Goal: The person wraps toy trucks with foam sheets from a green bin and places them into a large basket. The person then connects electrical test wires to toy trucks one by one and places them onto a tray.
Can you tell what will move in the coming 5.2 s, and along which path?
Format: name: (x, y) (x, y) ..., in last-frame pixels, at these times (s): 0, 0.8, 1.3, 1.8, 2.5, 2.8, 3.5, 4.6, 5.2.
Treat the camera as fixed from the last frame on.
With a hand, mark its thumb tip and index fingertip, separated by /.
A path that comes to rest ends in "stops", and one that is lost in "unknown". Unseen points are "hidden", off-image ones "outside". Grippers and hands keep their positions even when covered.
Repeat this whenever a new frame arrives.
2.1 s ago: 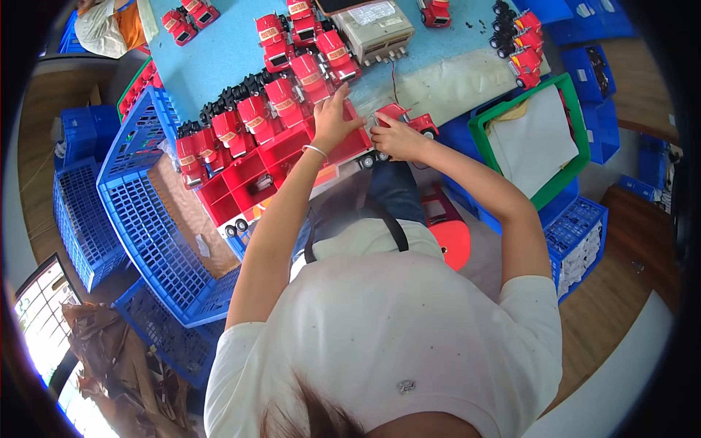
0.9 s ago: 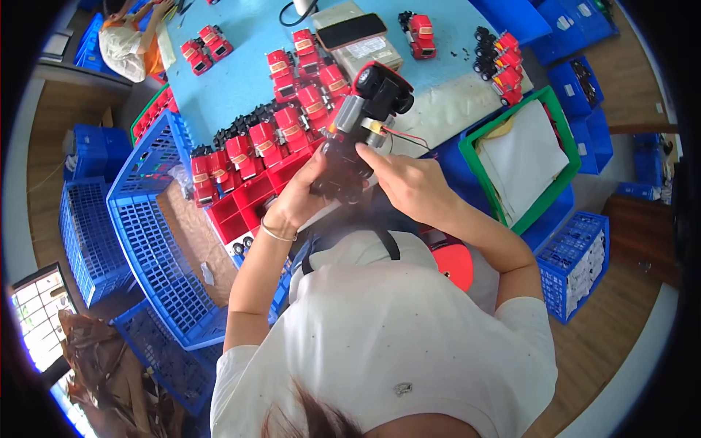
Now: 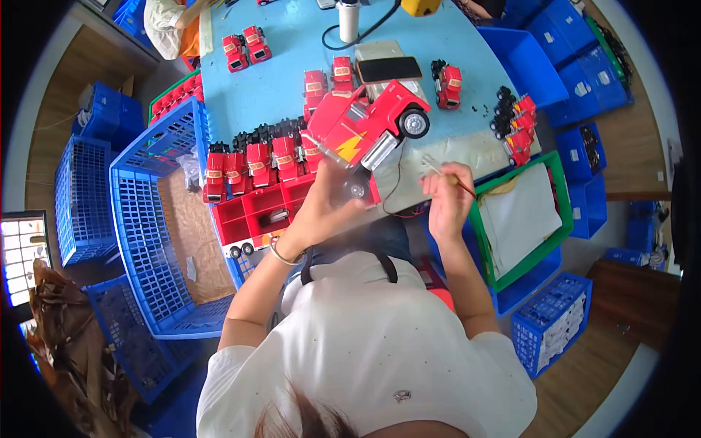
red toy truck cab: (361, 131) (275, 99) (288, 104) stops
red toy truck cab: (447, 84) (453, 74) (482, 87) (359, 130) (368, 159) (368, 159) (397, 162) (405, 194) (438, 191)
test wire with taped plug: (440, 171) (474, 75) (508, 96) (472, 174) (399, 188) (388, 193) hidden (406, 157) (409, 169)
left hand: (365, 200)/(350, 158) (291, 82)/(267, 61) (335, 81)/(323, 48) (367, 149)/(341, 107) (329, 158)/(371, 183) (330, 161)/(373, 185) (364, 149)/(379, 145) (375, 174)/(367, 147) (382, 172)/(370, 143)
right hand: (424, 181)/(432, 153) (453, 74)/(469, 67) (479, 98)/(500, 92) (455, 188)/(466, 167) (392, 199)/(396, 178) (384, 199)/(394, 178) (381, 225)/(372, 209) (393, 213)/(389, 203) (424, 209)/(423, 200)

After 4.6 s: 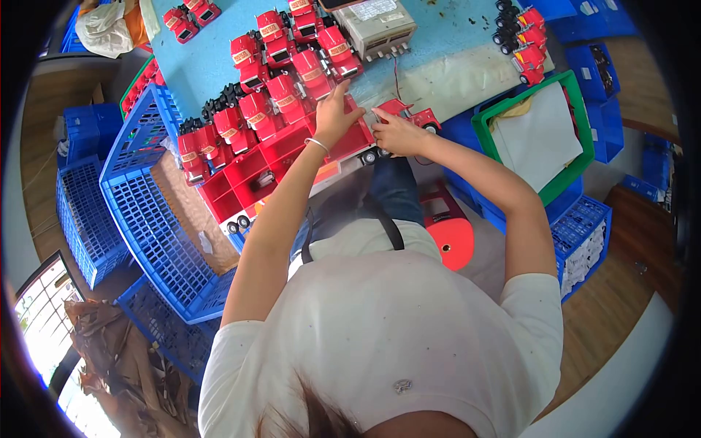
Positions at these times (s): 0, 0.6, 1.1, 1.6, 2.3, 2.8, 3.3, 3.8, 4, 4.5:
red toy truck cab: (403, 126) (440, 120) (350, 103) (320, 88) (360, 144) (200, 77) (224, 73) stops
red toy truck cab: (526, 64) (526, 64) (526, 64) (526, 64) (526, 64) (525, 52) (498, 38) (315, 80) (300, 103) (327, 106)
test wire with taped plug: (396, 85) (401, 100) (367, 116) (361, 129) (366, 100) (432, 96) (474, 68) (448, 126) (331, 135) (332, 172)
left hand: (363, 112)/(347, 82) (369, 108)/(349, 77) (292, 162)/(349, 158) (279, 218)/(320, 160) (277, 165)/(287, 123) (200, 66)/(168, 61) (270, 13)/outside (320, 102)/(257, 60) (244, 126)/(295, 117) (257, 140)/(324, 144)
right hand: (392, 152)/(385, 141) (426, 146)/(424, 136) (374, 181)/(365, 171) (354, 182)/(366, 148) (336, 180)/(337, 112) (533, 49)/(548, 44) (505, 42)/(529, 38) (411, 160)/(421, 126) (322, 151)/(322, 129) (329, 174)/(330, 161)

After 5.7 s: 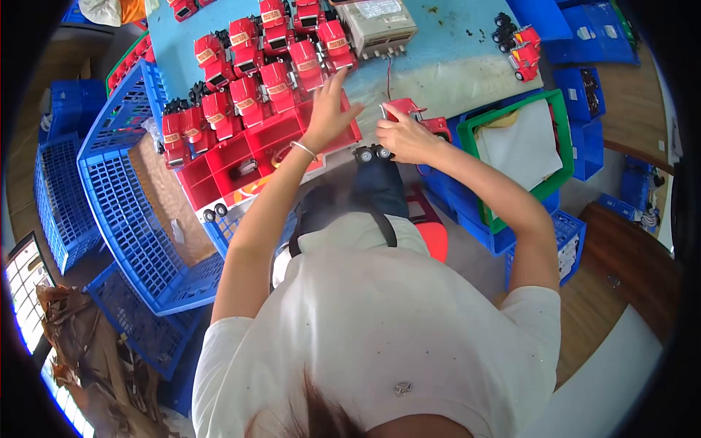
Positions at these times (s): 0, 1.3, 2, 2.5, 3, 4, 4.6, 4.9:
red toy truck cab: (410, 127) (432, 118) (327, 97) (304, 73) (309, 151) hidden (184, 80) (184, 80)
red toy truck cab: (524, 59) (524, 59) (524, 59) (524, 59) (524, 59) (512, 41) (378, 61) (314, 73)
test wire with taped plug: (389, 83) (391, 86) (335, 117) (395, 124) (329, 129) (433, 92) (499, 112) (364, 109)
left hand: (362, 102)/(345, 66) (381, 141)/(373, 105) (242, 175)/(317, 163) (288, 200)/(278, 128) (222, 151)/(257, 118) (232, 14)/outside (372, 81)/(343, 18) (265, 97)/(291, 73)
right hand: (395, 157)/(389, 144) (415, 154)/(406, 136) (348, 177)/(314, 138) (360, 145)/(360, 89) (309, 170)/(309, 103) (514, 49)/(530, 44) (437, 133)/(482, 103) (354, 125)/(356, 93)

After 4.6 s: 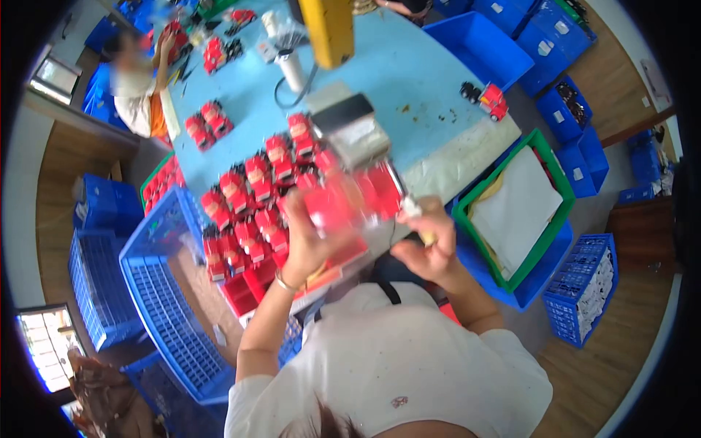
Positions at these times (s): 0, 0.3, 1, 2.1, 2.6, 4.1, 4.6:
red toy truck cab: (350, 200) (298, 239) (290, 263) (400, 239) (399, 237) (335, 241) (314, 250)
test wire with taped plug: (422, 224) (331, 253) (319, 301) (377, 204) (380, 197) (349, 238) (330, 248)
left hand: (346, 221)/(315, 185) (279, 246)/(294, 222) (268, 269)/(295, 245) (352, 226)/(333, 199) (357, 225)/(336, 198) (295, 276)/(334, 265) (281, 293)/(316, 270)
right hand: (383, 253)/(404, 226) (327, 263)/(325, 245) (324, 301)/(337, 280) (390, 263)/(383, 253) (389, 259)/(383, 250) (371, 275)/(338, 256) (361, 279)/(320, 264)

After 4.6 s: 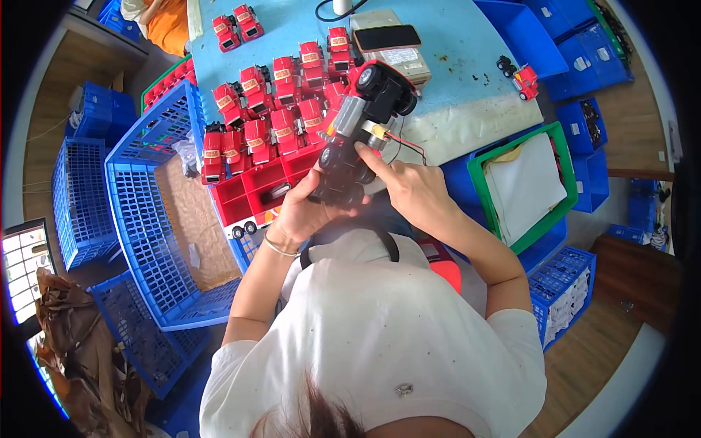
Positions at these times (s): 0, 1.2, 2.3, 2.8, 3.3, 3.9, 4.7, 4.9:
red toy truck cab: (361, 126) (373, 143) (219, 97) (213, 108) stops
red toy truck cab: (522, 80) (522, 80) (522, 74) (496, 82) (367, 115) (364, 133) (394, 135) (419, 153)
test wire with taped plug: (378, 130) (412, 172) (537, 89) (520, 93) (448, 138) (386, 158) (409, 119) (412, 113)
left hand: (310, 168)/(350, 156) (333, 185)/(324, 147) (212, 102)/(200, 86) (415, 82)/(423, 50) (362, 103)/(363, 97) (324, 137)/(373, 148) (356, 127)/(373, 111) (381, 115)/(399, 118)
right hand: (398, 178)/(362, 145) (365, 174)/(372, 142) (527, 82)/(541, 83) (498, 93)/(516, 92) (437, 148)/(440, 133) (373, 164)/(384, 144) (388, 219)/(375, 197) (402, 181)/(394, 171)

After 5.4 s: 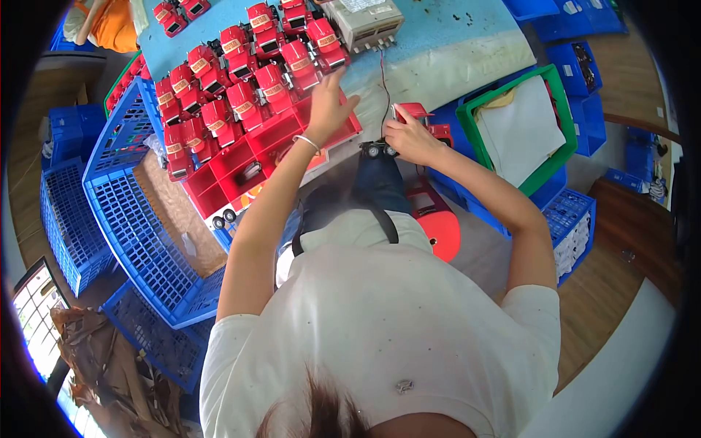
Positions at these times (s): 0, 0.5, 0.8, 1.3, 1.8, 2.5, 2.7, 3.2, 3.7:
red toy truck cab: (414, 129) (392, 113) (390, 113) (417, 99) (309, 97) (267, 89) (267, 95) (255, 112) (260, 116)
test wire with taped plug: (384, 85) (383, 71) (383, 70) (385, 58) (333, 102) (373, 93) (372, 128) (377, 133) (390, 146)
left hand: (361, 97)/(345, 70) (352, 102)/(336, 74) (351, 103)/(334, 73) (385, 145)/(384, 123) (249, 153)/(316, 144) (258, 180)/(254, 140) (243, 190)/(241, 146) (232, 129)/(195, 54) (257, 123)/(208, 36)
right hand: (393, 148)/(391, 142) (381, 141)/(373, 131) (378, 140)/(372, 129) (392, 133)/(383, 118) (352, 152)/(311, 122) (370, 78)/(370, 86) (343, 97)/(352, 103) (315, 95)/(296, 91) (322, 107)/(305, 107)

